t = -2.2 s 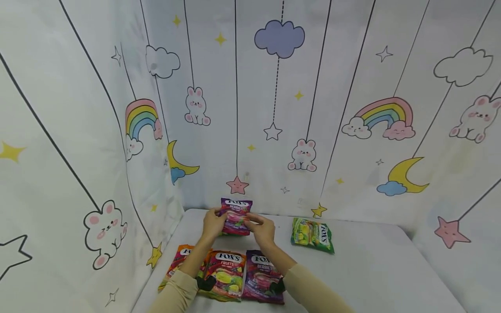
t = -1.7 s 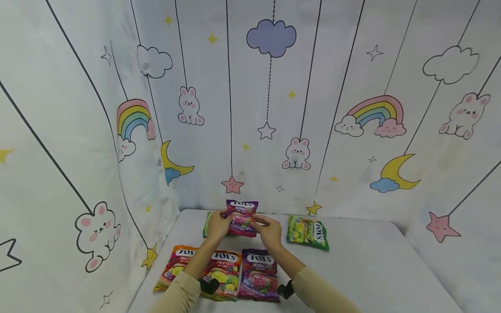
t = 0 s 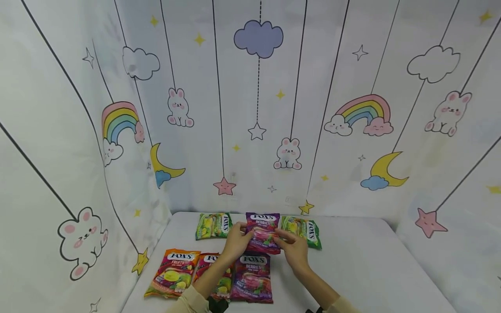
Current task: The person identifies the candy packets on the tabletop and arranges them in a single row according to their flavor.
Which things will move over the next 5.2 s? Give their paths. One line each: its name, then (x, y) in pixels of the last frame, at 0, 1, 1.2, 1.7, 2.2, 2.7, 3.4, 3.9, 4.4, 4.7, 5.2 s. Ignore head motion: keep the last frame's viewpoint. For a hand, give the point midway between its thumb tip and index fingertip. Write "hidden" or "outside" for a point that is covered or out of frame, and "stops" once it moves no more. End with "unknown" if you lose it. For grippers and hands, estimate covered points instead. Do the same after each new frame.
purple Fox's Berries candy packet: (263, 233) (277, 244) (280, 249) (283, 258) (286, 264) (288, 269) (289, 273) stops
left hand: (252, 230) (267, 243) (270, 247) (274, 255) (277, 263) (280, 268) (280, 274) stops
right hand: (276, 235) (292, 247) (294, 252) (299, 261) (302, 267) (305, 272) (307, 277) (307, 278) (308, 280) (308, 281) (311, 276)

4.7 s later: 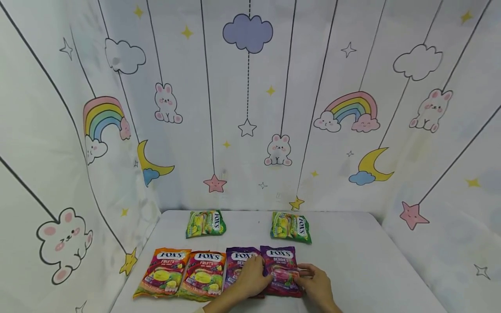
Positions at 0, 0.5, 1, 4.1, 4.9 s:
left hand: (271, 273) (271, 270) (271, 254) (274, 216) (274, 216)
right hand: (299, 275) (301, 270) (309, 257) (309, 240) (311, 238)

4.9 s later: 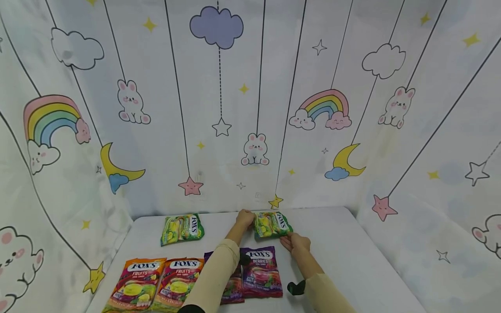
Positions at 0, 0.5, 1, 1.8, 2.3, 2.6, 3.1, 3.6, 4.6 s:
green Fox's candy packet: (272, 224) (273, 223) (276, 221) (284, 223) (291, 230) (294, 234) (298, 242) (298, 248) (299, 262)
right hand: (290, 236) (294, 233) (296, 226) (308, 223) (314, 223) (314, 225) (315, 228) (313, 231) (312, 243)

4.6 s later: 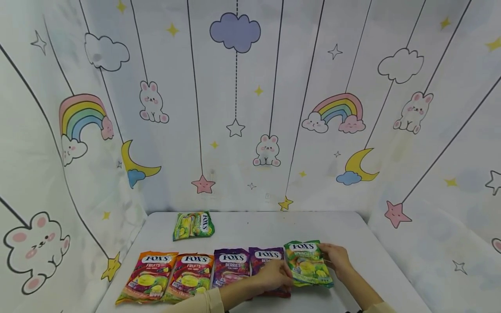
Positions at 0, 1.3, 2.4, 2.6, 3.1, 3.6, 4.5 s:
left hand: (295, 283) (298, 289) (297, 282) (295, 276) (282, 260) (265, 245) (230, 230)
right hand: (321, 246) (319, 249) (320, 245) (318, 241) (305, 232) (287, 227) (261, 226)

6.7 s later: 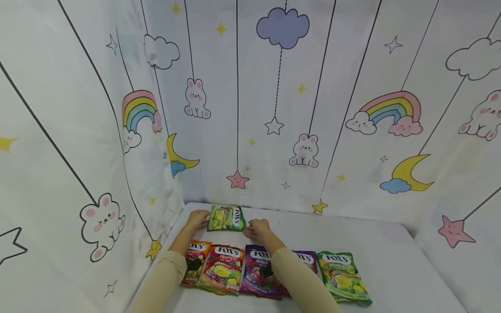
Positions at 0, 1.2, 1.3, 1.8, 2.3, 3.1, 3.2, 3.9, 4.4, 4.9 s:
green Fox's candy packet: (226, 218) (227, 219) (227, 219) (227, 216) (230, 213) (236, 210) (237, 209) (243, 209) (246, 208) (252, 210)
left hand: (208, 213) (210, 214) (209, 214) (210, 215) (214, 211) (220, 209) (221, 210) (228, 210) (231, 209) (236, 210)
right hand: (253, 223) (247, 225) (246, 224) (246, 221) (250, 217) (255, 213) (257, 213) (264, 210) (268, 208) (273, 207)

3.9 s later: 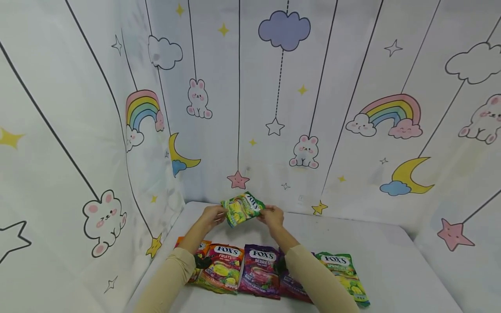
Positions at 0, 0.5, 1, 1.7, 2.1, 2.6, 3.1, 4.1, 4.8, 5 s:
green Fox's candy packet: (243, 209) (246, 208) (252, 210) (264, 214) (270, 215) (277, 217) (285, 219) (308, 227) (326, 234) (329, 236)
left hand: (228, 210) (231, 209) (236, 210) (250, 217) (257, 219) (265, 222) (274, 225) (297, 239) (315, 248) (319, 250)
right hand: (264, 210) (268, 208) (273, 207) (284, 206) (288, 206) (295, 207) (302, 208) (323, 214) (339, 220) (343, 222)

